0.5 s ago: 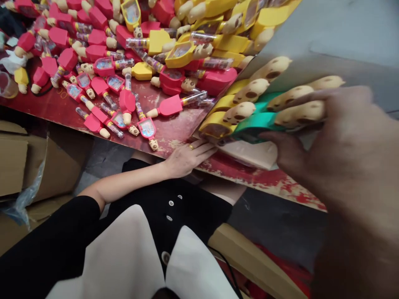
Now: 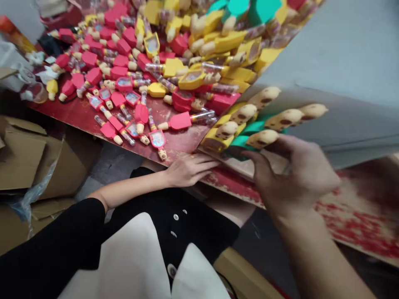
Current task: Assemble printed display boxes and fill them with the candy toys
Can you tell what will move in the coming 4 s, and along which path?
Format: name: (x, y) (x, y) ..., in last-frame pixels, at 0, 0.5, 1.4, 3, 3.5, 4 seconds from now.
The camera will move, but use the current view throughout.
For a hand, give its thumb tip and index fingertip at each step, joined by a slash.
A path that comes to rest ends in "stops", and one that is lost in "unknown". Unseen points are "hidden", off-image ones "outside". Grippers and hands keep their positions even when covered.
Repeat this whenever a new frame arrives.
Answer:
green candy toy: (243, 145) (256, 138) stops
yellow candy toy: (156, 90) (153, 86) hidden (285, 128) (324, 109) (324, 109)
yellow candy toy: hidden hidden hidden (254, 21) (230, 47) (397, 171)
left hand: (202, 164)/(213, 159) (150, 83)/(153, 79) (336, 156)/(319, 89) (267, 40)/(281, 31) (243, 74)/(253, 32) (261, 136)/(303, 130)
right hand: (249, 150)/(277, 131) (285, 174)/(354, 155) unknown

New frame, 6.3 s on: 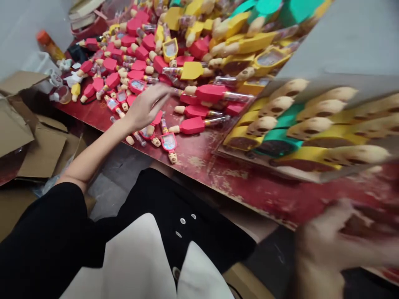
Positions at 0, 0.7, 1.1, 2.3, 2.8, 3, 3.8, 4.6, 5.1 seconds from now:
printed display box: (330, 100) (330, 100) (330, 100) (355, 70) (356, 69) (375, 63) outside (368, 73) (381, 89)
red candy toy: (168, 142) (214, 163) hidden (363, 129) (338, 134) (345, 135) (384, 139) stops
red candy toy: hidden (170, 98) (170, 98) (170, 98) (170, 98) (170, 98) (179, 77) (368, 155) (350, 161)
left hand: (174, 108)/(179, 96) (188, 152)/(192, 122) (310, 216)/(359, 193) (266, 195)/(283, 178) (263, 193)/(280, 178) (265, 198)/(282, 180) (176, 64)/(182, 67) (242, 185)/(265, 177) (236, 193)/(264, 186)
right hand: (311, 195)/(361, 186) (232, 178)/(228, 164) unknown

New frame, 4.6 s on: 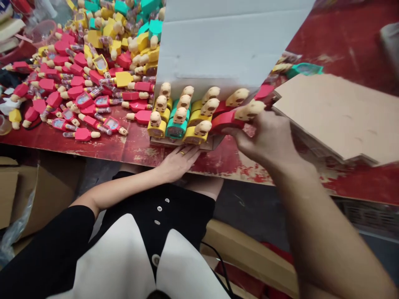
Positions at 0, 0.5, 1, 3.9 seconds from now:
printed display box: (215, 75) (223, 83) (221, 73) (183, 142)
red candy toy: (229, 120) (227, 126) (220, 123) hidden
left hand: (189, 164)/(200, 152) (188, 171)/(201, 159) (127, 116)/(130, 113) (143, 135)/(138, 116)
right hand: (219, 127)/(229, 123) (225, 131)/(233, 125) (240, 163)/(271, 144) (207, 156)/(210, 145)

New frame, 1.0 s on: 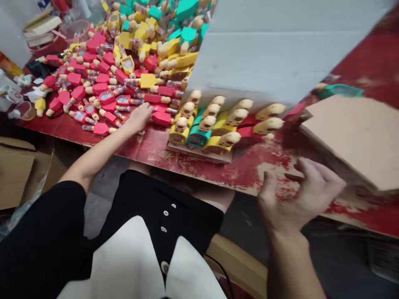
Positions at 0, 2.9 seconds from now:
printed display box: (262, 79) (206, 145)
left hand: (148, 114)/(151, 111) (165, 134)/(164, 114)
right hand: (267, 176)/(311, 159) (235, 163)/(237, 153)

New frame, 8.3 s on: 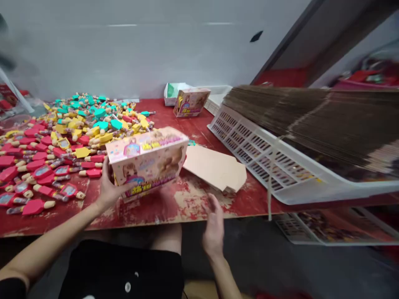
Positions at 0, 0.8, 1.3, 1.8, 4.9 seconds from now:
printed display box: (148, 164) (205, 103) (197, 108) stops
left hand: (137, 181)/(114, 153) (196, 109)/(179, 102) (181, 157)/(192, 140) (91, 298)/outside (100, 252)/(100, 254)

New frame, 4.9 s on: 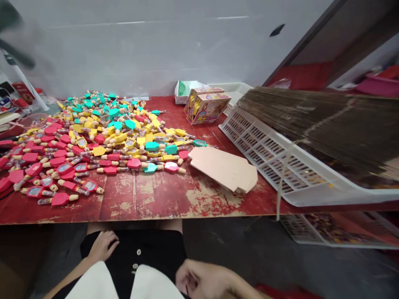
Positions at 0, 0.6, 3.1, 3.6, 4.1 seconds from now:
left hand: (118, 241)/(118, 243) (127, 268)/(127, 262) (109, 198)/(109, 192) (104, 198)/(104, 190) (158, 189)/(159, 183)
right hand: outside/(182, 298) (158, 194)/(159, 199) (206, 170)/(216, 162) unknown

